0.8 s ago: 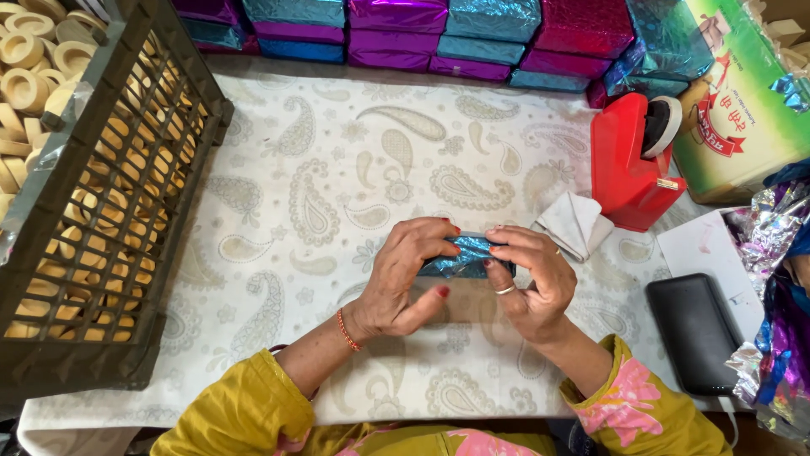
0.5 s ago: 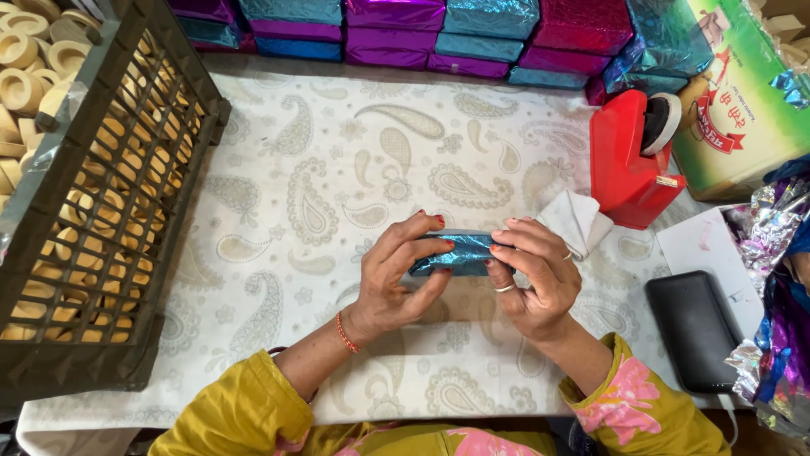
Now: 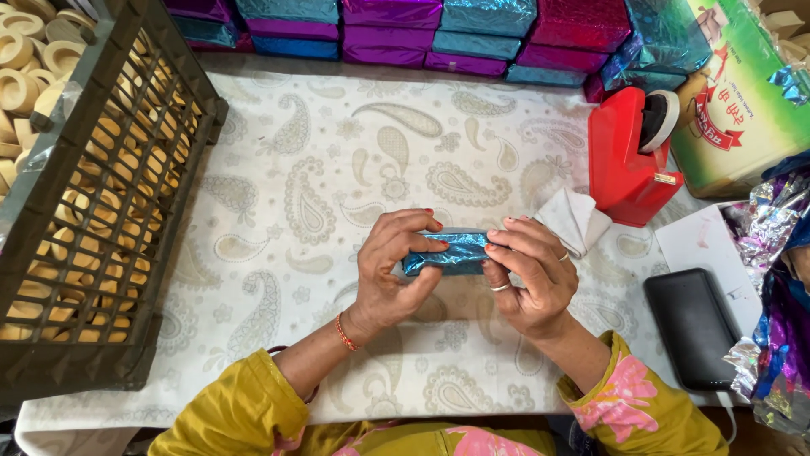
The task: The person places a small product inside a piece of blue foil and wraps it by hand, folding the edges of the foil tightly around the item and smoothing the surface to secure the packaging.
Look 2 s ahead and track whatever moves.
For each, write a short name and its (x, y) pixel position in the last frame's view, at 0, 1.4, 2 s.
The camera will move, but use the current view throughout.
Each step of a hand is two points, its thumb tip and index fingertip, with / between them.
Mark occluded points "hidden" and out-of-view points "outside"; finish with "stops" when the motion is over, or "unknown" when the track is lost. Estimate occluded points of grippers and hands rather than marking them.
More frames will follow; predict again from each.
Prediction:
left hand: (431, 264)/(438, 245) (437, 253)/(435, 238) (435, 246)/(432, 240)

